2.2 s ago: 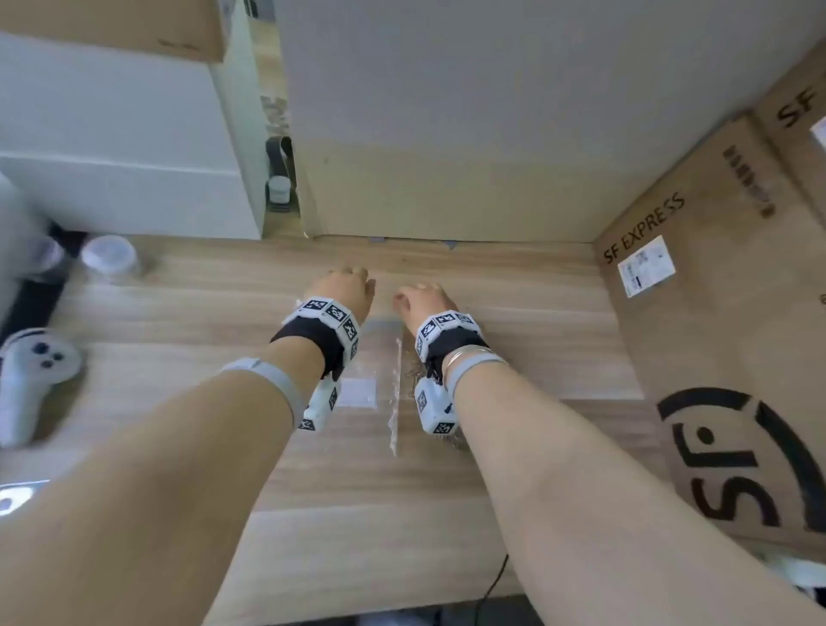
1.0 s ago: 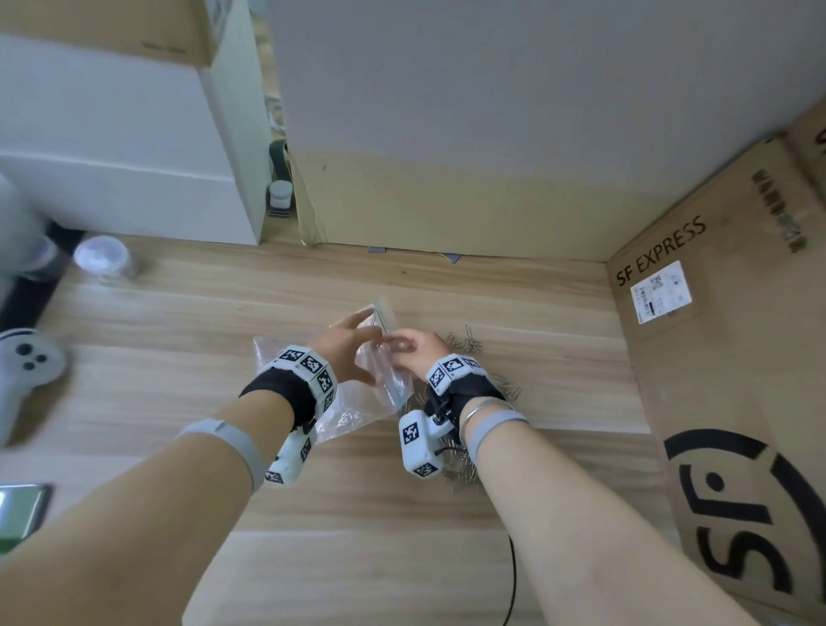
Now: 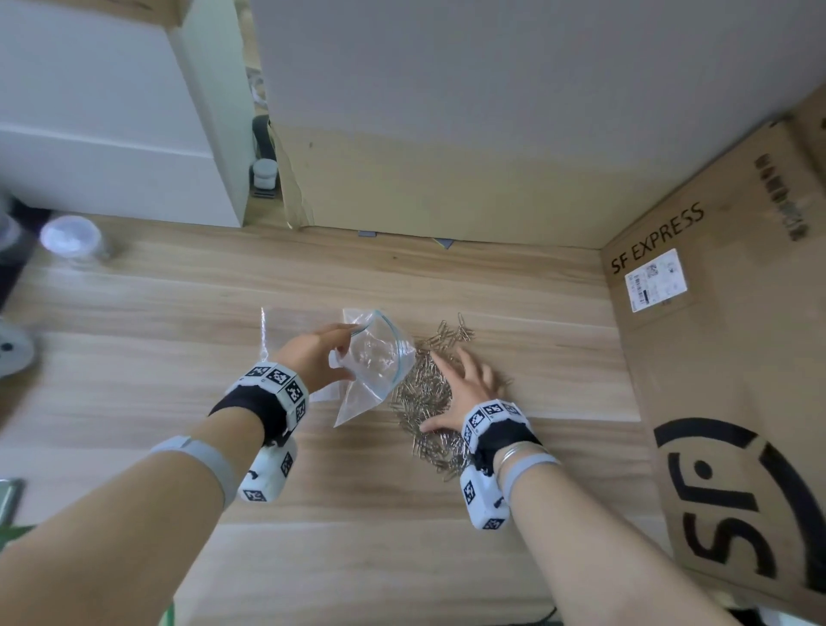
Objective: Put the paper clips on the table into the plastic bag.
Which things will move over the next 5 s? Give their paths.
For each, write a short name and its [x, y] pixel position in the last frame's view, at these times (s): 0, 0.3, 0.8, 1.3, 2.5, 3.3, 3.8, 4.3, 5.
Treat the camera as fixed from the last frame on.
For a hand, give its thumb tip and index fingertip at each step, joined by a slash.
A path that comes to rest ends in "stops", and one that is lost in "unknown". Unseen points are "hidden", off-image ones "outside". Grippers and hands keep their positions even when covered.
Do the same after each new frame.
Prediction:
transparent plastic zip bag: [357, 358] [359, 359] [359, 360] [356, 362] [350, 360] [350, 363] [351, 361] [342, 361] [335, 365]
bunch of metal paper clips: hidden [429, 382] [441, 376] [399, 339] hidden hidden hidden hidden hidden
bunch of metal paper clips: hidden hidden hidden hidden hidden [437, 384] [416, 333] hidden hidden
left hand: [351, 378]/[349, 355] [351, 387]/[340, 362] [356, 391]/[338, 366] [355, 392]/[337, 371] [345, 388]/[325, 374] [347, 393]/[332, 376] [348, 389]/[333, 374] [340, 385]/[321, 372] [329, 385]/[310, 376]
right hand: [419, 432]/[428, 354] [421, 402]/[417, 363] [433, 383]/[429, 377] [388, 347]/[381, 343] [428, 413]/[418, 362] [433, 394]/[427, 383] [406, 339]/[401, 331] [395, 330]/[391, 325] [410, 418]/[394, 394]

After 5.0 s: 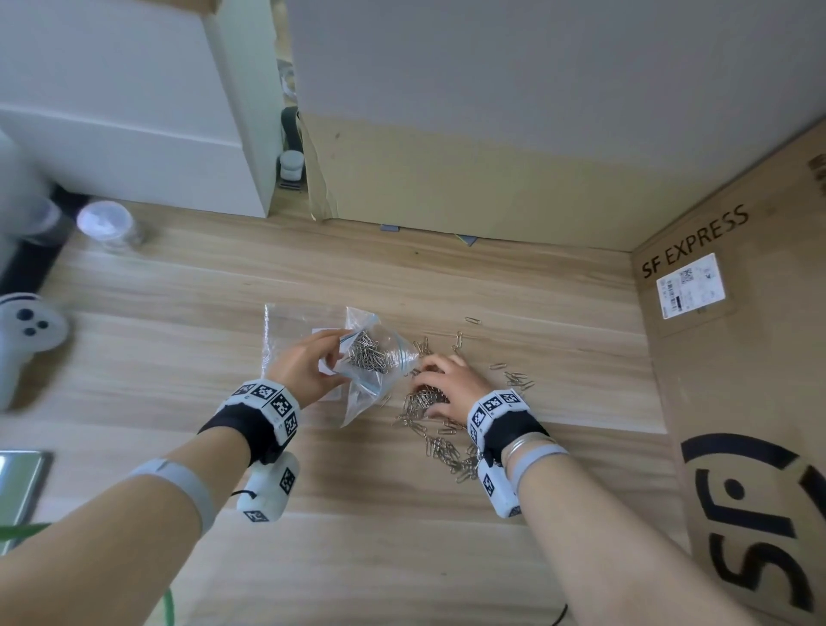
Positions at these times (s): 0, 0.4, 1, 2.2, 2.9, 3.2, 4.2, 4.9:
transparent plastic zip bag: [352, 358] [354, 358] [352, 360] [359, 365] [362, 374] [363, 372] [363, 368] [351, 364]
pile of metal paper clips: [436, 423] [436, 423] [436, 423] [463, 423] [451, 435] [448, 423] [399, 406] [399, 406]
bunch of metal paper clips: [427, 395] [435, 388] [391, 347] hidden hidden hidden hidden hidden
bunch of metal paper clips: hidden hidden hidden hidden hidden hidden [449, 386] [386, 350]
left hand: [346, 378]/[328, 368] [348, 381]/[332, 370] [354, 383]/[338, 369] [356, 389]/[342, 375] [360, 392]/[345, 381] [360, 389]/[348, 378] [359, 389]/[360, 372] [363, 379]/[348, 353]
right hand: [425, 415]/[411, 390] [433, 395]/[425, 395] [382, 354]/[372, 352] [530, 402]/[530, 384] [478, 430]/[470, 462] [454, 405]/[447, 422] [442, 390]/[440, 375] [374, 356]/[369, 351]

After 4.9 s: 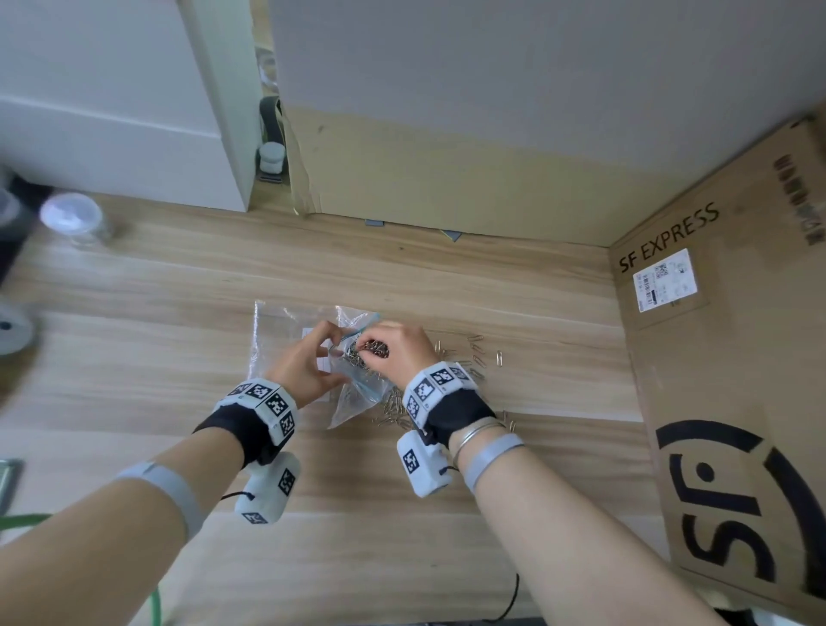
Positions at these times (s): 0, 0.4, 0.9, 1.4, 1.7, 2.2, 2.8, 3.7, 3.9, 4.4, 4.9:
pile of metal paper clips: [395, 408] [395, 408] [395, 408] [395, 408] [395, 408] [395, 408] [395, 408] [395, 408] [395, 408] [424, 426] [430, 417]
bunch of metal paper clips: hidden hidden hidden hidden [405, 384] [411, 378] [399, 323] hidden hidden hidden hidden
left hand: [351, 377]/[337, 350] [339, 373]/[324, 347] [320, 362]/[309, 316] [330, 364]/[314, 318] [334, 364]/[328, 322] [334, 364]/[330, 325] [340, 366]/[337, 321] [320, 357]/[320, 321] [315, 354]/[317, 317] [324, 353]/[329, 318] [328, 357]/[335, 324]
right hand: [362, 353]/[357, 348] [394, 338]/[401, 327] [391, 337]/[389, 352] [390, 419]/[394, 355] [401, 399]/[391, 374] [412, 385]/[397, 375] [394, 331]/[381, 320] [414, 372]/[389, 379] [402, 383]/[380, 376] [411, 416]/[403, 387] [418, 416]/[412, 376]

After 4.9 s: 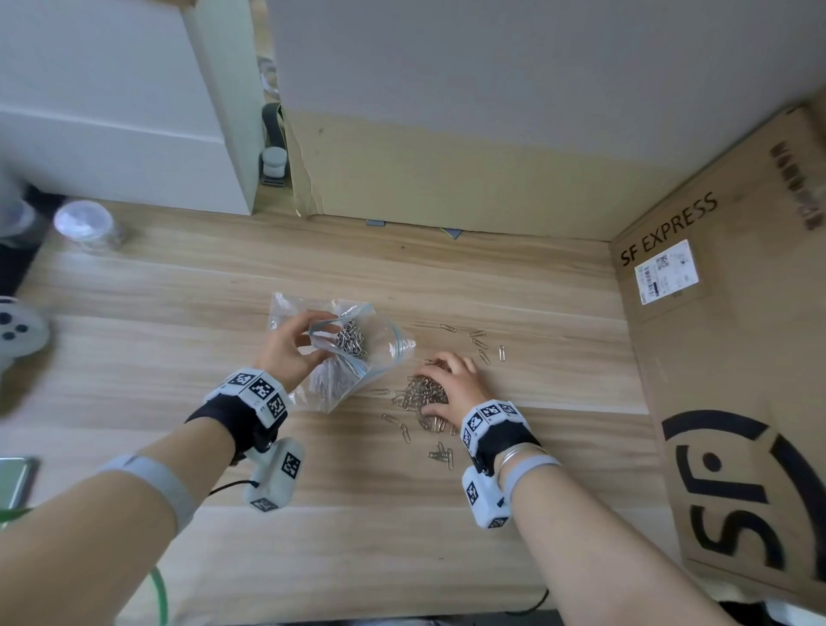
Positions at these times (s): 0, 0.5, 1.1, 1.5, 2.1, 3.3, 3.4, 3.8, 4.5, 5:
bunch of metal paper clips: hidden [433, 382] [438, 331] [356, 340] hidden hidden hidden hidden hidden hidden
right hand: [421, 411]/[415, 372] [432, 383]/[421, 380] [425, 331]/[415, 331] [354, 349]/[349, 345] [489, 352]/[478, 336] [483, 387]/[474, 395] [496, 387]/[487, 413] [452, 388]/[442, 415] [438, 395]/[469, 352] [424, 398]/[426, 376]

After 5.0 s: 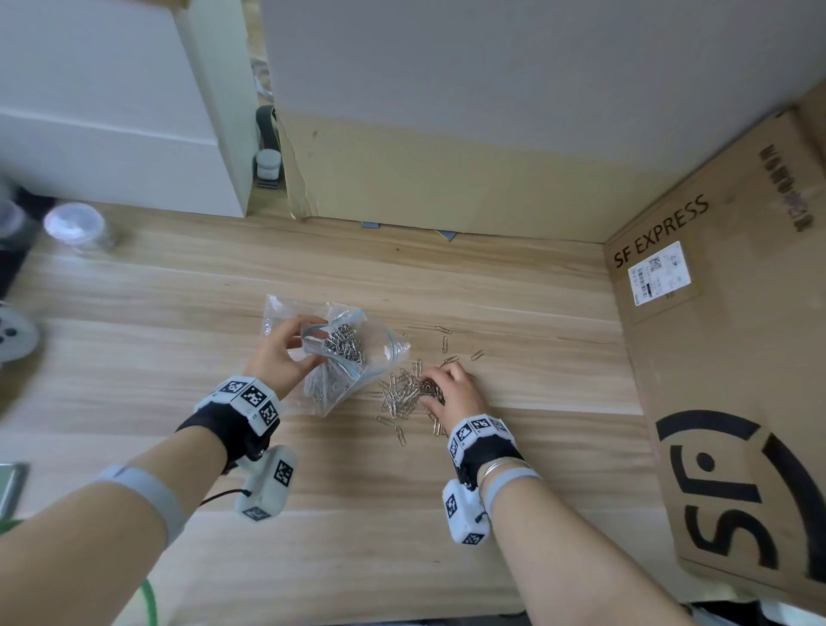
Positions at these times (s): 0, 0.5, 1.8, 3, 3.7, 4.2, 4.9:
transparent plastic zip bag: [338, 354] [339, 352] [333, 351] [338, 354] [335, 352] [327, 349] [315, 351]
bunch of metal paper clips: hidden hidden hidden hidden [419, 382] [431, 355] hidden
left hand: [325, 359]/[332, 323] [326, 357]/[328, 324] [320, 354]/[318, 322] [325, 358]/[325, 325] [323, 354]/[319, 325] [317, 352]/[310, 319] [305, 352]/[298, 322]
right hand: [419, 400]/[421, 378] [427, 390]/[421, 375] [463, 358]/[437, 330] [415, 398]/[442, 359] [411, 389]/[408, 380] [417, 359]/[413, 357] [382, 322]/[377, 319]

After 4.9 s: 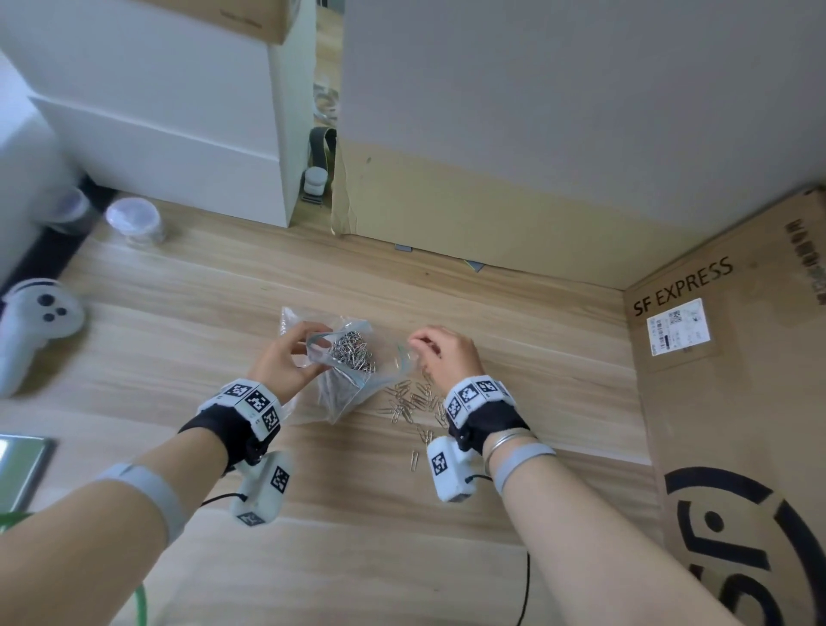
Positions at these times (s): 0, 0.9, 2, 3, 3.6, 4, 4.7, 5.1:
pile of metal paper clips: [417, 404] [410, 410] [422, 424] [422, 424] [422, 424] [422, 424] [416, 424] [414, 422]
left hand: [336, 364]/[335, 334] [336, 365]/[341, 335] [342, 376]/[346, 339] stops
right hand: [412, 344]/[406, 340] [391, 420]/[383, 392] [393, 356]/[388, 348] [445, 450]/[445, 422] [444, 420]/[436, 418] [424, 364]/[416, 358] [417, 423]/[441, 380] [410, 436]/[415, 410]

